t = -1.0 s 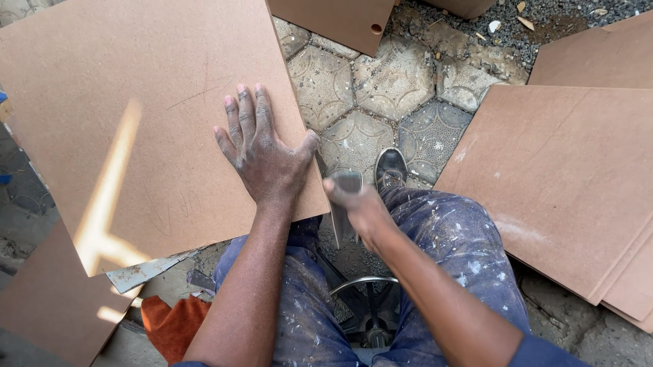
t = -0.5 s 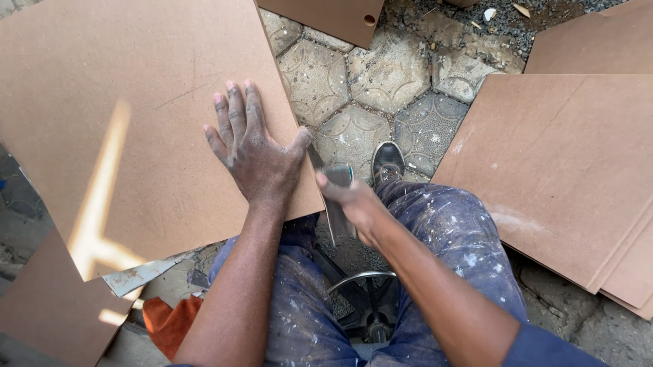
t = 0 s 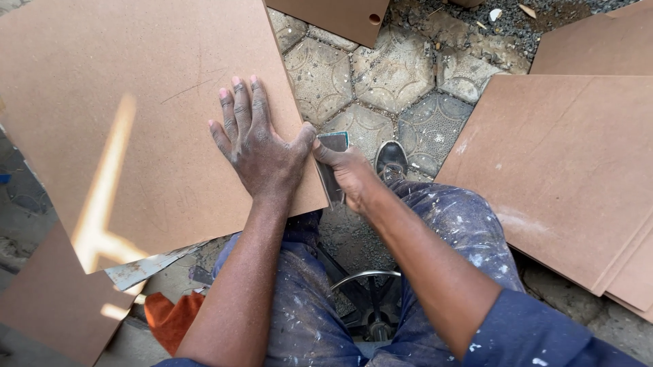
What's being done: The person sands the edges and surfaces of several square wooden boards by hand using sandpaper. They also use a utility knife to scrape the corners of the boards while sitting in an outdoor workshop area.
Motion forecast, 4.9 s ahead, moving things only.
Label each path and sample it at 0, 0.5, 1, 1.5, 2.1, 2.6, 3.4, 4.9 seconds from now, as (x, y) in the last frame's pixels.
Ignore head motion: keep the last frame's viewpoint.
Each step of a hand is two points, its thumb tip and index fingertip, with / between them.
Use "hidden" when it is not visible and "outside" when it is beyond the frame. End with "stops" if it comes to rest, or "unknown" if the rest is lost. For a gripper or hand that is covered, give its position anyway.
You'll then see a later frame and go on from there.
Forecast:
folded dark sandpaper: (332, 161) (345, 200) (337, 177) (327, 152) (327, 181) (306, 144) (316, 126) (317, 158)
left hand: (310, 131)/(254, 78) (305, 123)/(255, 80) (302, 123)/(253, 75) (283, 106)/(255, 79) (283, 105)/(257, 80) (274, 108)/(257, 80) (275, 111)/(256, 82) (280, 66)/(217, 36)
right hand: (316, 149)/(315, 164) (328, 187)/(336, 211) (312, 158)/(320, 171) (315, 169)/(320, 157) (324, 182)/(318, 162) (300, 145)/(303, 114) (293, 126)/(289, 86) (303, 158)/(310, 129)

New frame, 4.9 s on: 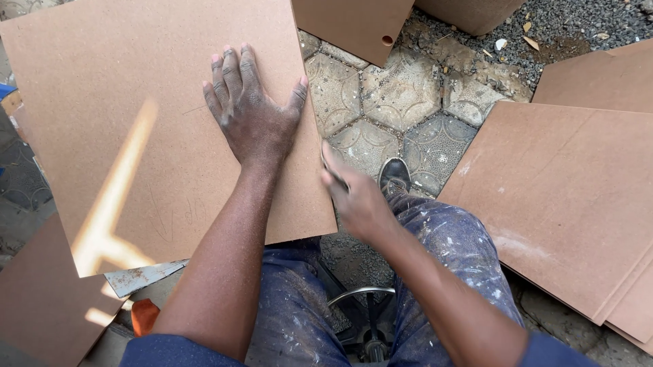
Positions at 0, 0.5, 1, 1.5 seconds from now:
folded dark sandpaper: (335, 173) (368, 159) (338, 149) (349, 180)
right hand: (322, 172)/(328, 144) (373, 139)/(367, 142) (319, 132)/(320, 134) (333, 172)/(334, 176)

